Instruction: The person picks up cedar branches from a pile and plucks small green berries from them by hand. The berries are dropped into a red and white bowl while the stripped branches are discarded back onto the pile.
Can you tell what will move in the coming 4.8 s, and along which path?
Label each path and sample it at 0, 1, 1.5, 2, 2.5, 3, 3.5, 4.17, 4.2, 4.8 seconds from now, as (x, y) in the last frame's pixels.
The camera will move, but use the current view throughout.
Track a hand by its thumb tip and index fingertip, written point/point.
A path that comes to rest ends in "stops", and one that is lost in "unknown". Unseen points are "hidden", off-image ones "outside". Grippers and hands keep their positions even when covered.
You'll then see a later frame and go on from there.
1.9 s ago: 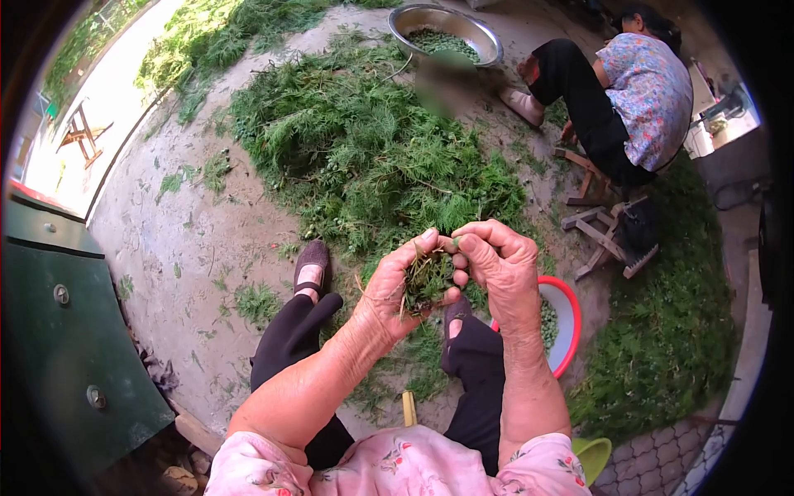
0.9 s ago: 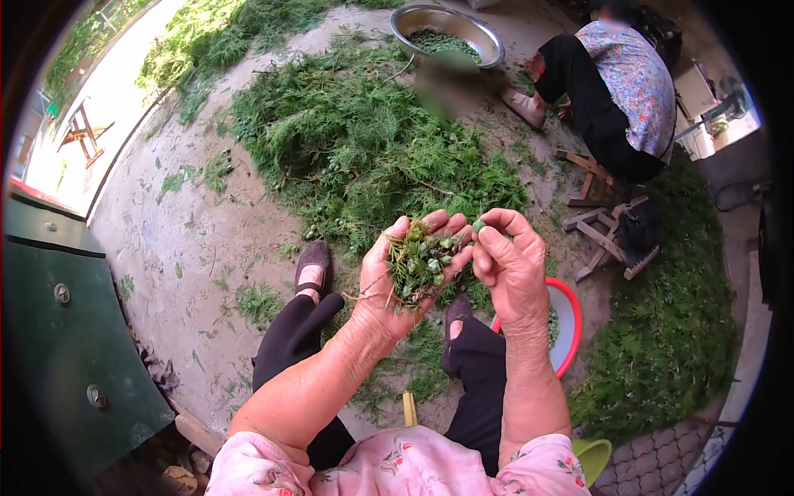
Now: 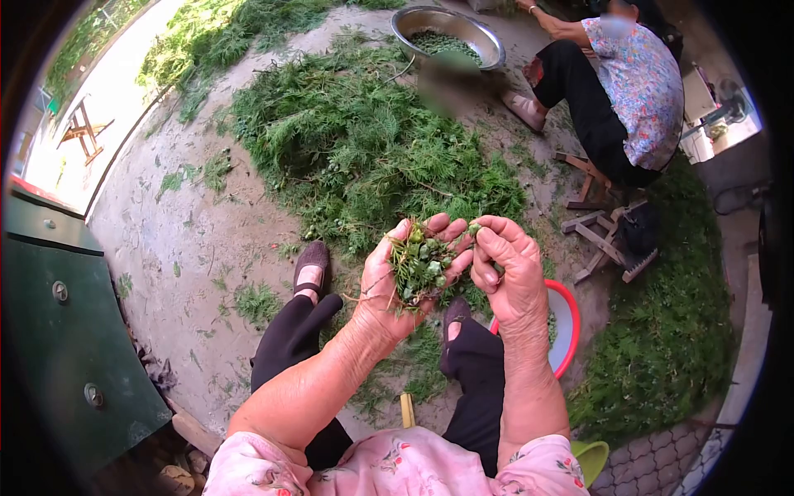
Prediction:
handful of cedar sprigs with green berries: (421, 263) (410, 252) (404, 248) (401, 247) (407, 253) (408, 251) (407, 248) (409, 247) (409, 247) (424, 270)
left hand: (403, 217)/(445, 216) (387, 209)/(433, 201) (382, 208)/(423, 196) (379, 207)/(418, 195) (391, 211)/(433, 199) (388, 210)/(431, 200) (384, 203)/(430, 190) (387, 205)/(430, 192) (388, 205)/(431, 192) (434, 234)/(442, 234)
right hand: (484, 231)/(475, 227) (451, 254)/(452, 240) (474, 233)/(472, 226) (439, 262)/(438, 249) (436, 261)/(433, 243) (442, 253)/(436, 241) (443, 265)/(442, 253) (475, 248)/(465, 236) (478, 245)/(468, 235) (466, 245)/(462, 236)

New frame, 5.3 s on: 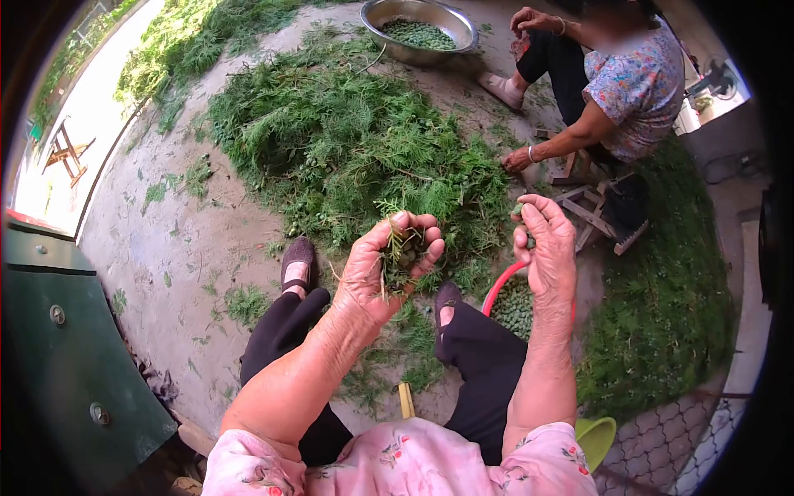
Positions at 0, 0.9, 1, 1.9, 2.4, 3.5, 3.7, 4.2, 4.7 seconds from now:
handful of cedar sprigs with green berries: (402, 252) (405, 243) (408, 243) (415, 256) (417, 258) (411, 252) stops
left hand: (400, 214)/(412, 219) (390, 201)/(416, 204) (394, 202)/(427, 196) (404, 209)/(443, 208) (406, 211)/(444, 209) (397, 205)/(439, 198) (398, 209)/(436, 204) (390, 203)/(433, 193) (393, 205)/(436, 196)
right hand: (529, 204)/(523, 200) (575, 245)/(574, 236) (547, 222)/(540, 209) (440, 243)/(438, 223) (441, 249)/(433, 232) (445, 236)/(438, 216) (447, 236)/(441, 216) (422, 258)/(417, 242) (428, 244)/(428, 224)

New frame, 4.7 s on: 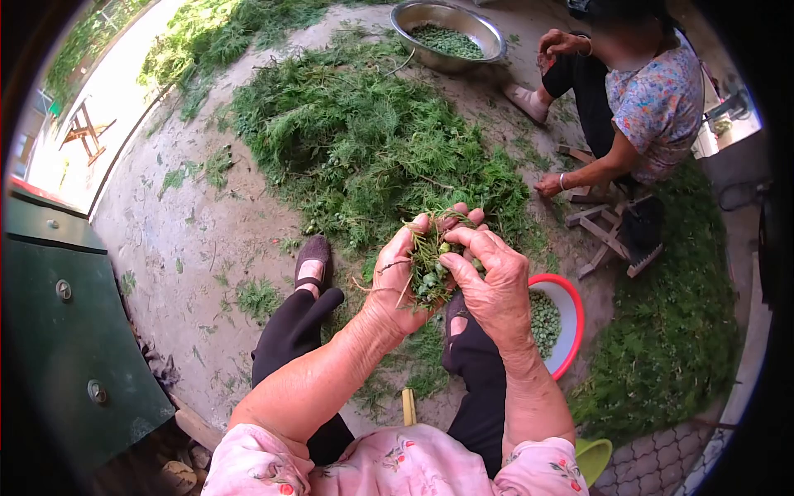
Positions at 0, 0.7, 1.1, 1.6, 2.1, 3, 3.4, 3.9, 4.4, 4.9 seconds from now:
handful of cedar sprigs with green berries: (431, 263) (427, 253) (428, 252) (429, 259) (431, 259) (434, 260) (428, 248) stops
left hand: (420, 215)/(463, 208) (412, 210)/(452, 203) (408, 210)/(446, 201) (415, 213)/(455, 206) (416, 215)/(454, 208) (419, 214)/(459, 210) (408, 205)/(448, 197) stops
right hand: (451, 256)/(454, 237) (505, 228)/(487, 222) (499, 228)/(480, 212) (459, 255)/(454, 231) (462, 250)/(463, 228) (462, 247)/(464, 231) (500, 234)/(498, 227) (456, 261)/(457, 240) (445, 265)/(442, 251) (478, 256)/(480, 240)

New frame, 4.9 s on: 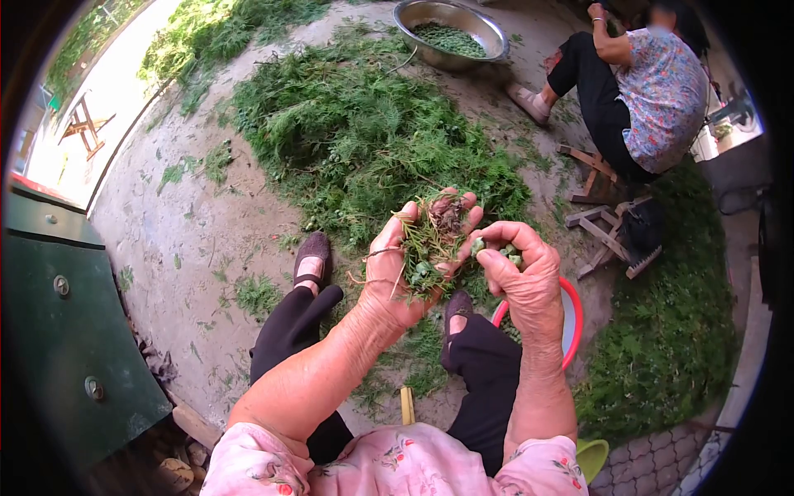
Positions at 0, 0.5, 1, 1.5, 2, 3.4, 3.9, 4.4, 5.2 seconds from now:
handful of cedar sprigs with green berries: (431, 244) (420, 239) (433, 245) (445, 245) (434, 236) (423, 235) (280, 218) hidden hidden
left hand: (412, 202)/(457, 194) (397, 196)/(444, 185) (411, 204)/(458, 197) (420, 210)/(465, 202) (407, 206)/(454, 200) (395, 207)/(440, 201) (258, 196)/(278, 187) (165, 350)/(160, 354) (320, 214)/(324, 208)
right hand: (482, 254)/(484, 239) (571, 325)/(575, 317) (431, 303)/(449, 270) (482, 242)/(489, 225) (442, 278)/(446, 260) (439, 272)/(433, 259) (558, 262)/(554, 253) (590, 322)/(592, 321) (457, 309)/(455, 309)

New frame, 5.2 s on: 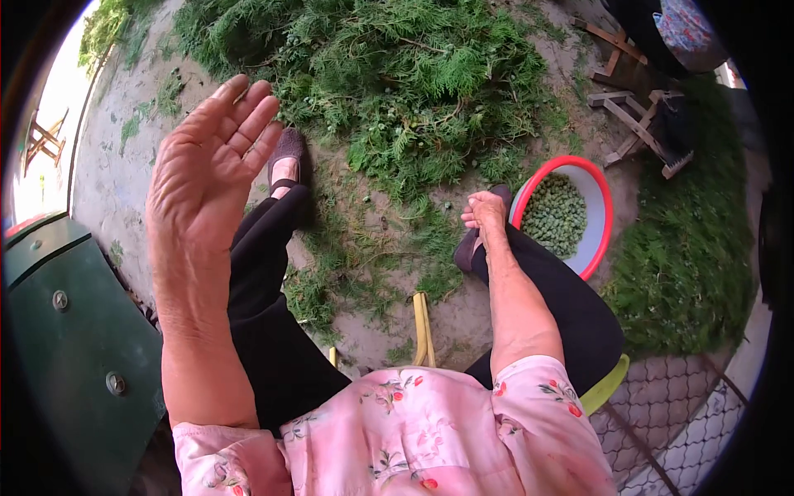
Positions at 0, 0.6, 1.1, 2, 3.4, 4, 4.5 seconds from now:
cedar branch with yellow-green berries: (395, 161) (395, 161) (395, 161) (395, 161) (402, 146) (406, 23) (365, 7)
left hand: (219, 94)/(241, 86) (193, 113)/(219, 95) (133, 138)/(152, 114) (119, 155)/(133, 131) (131, 163)/(151, 136) (141, 152)/(166, 127) (159, 145)/(184, 122)
right hand: (470, 197)/(467, 197) (424, 190)/(429, 188) (368, 195)/(367, 187) (355, 128)/(346, 118) (392, 156)/(410, 112) (460, 40)/outside (388, 200)/(390, 154)

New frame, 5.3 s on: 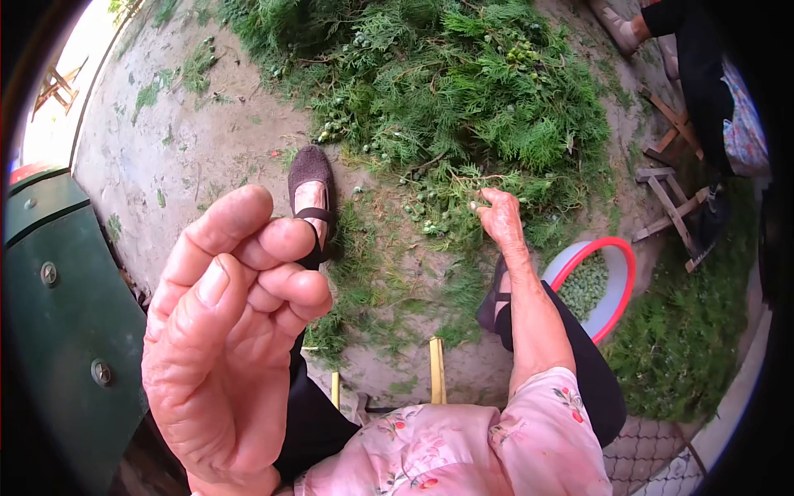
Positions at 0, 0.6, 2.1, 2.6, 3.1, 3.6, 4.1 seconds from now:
leafy cedar branch: (502, 188) (563, 134) (502, 109) stops
left hand: (205, 275)/(251, 190) (208, 265)/(251, 183) (123, 282)/(153, 211) (110, 285)/(136, 220) (110, 280)/(129, 227) (124, 299)/(154, 250) (102, 294)/(124, 238)
right hand: (473, 204)/(479, 193) (575, 133)/(592, 100) (352, 259)/(358, 257) (343, 262)/(341, 257) (315, 153)/(314, 150) (412, 233)/(412, 231) (386, 225)/(384, 221)

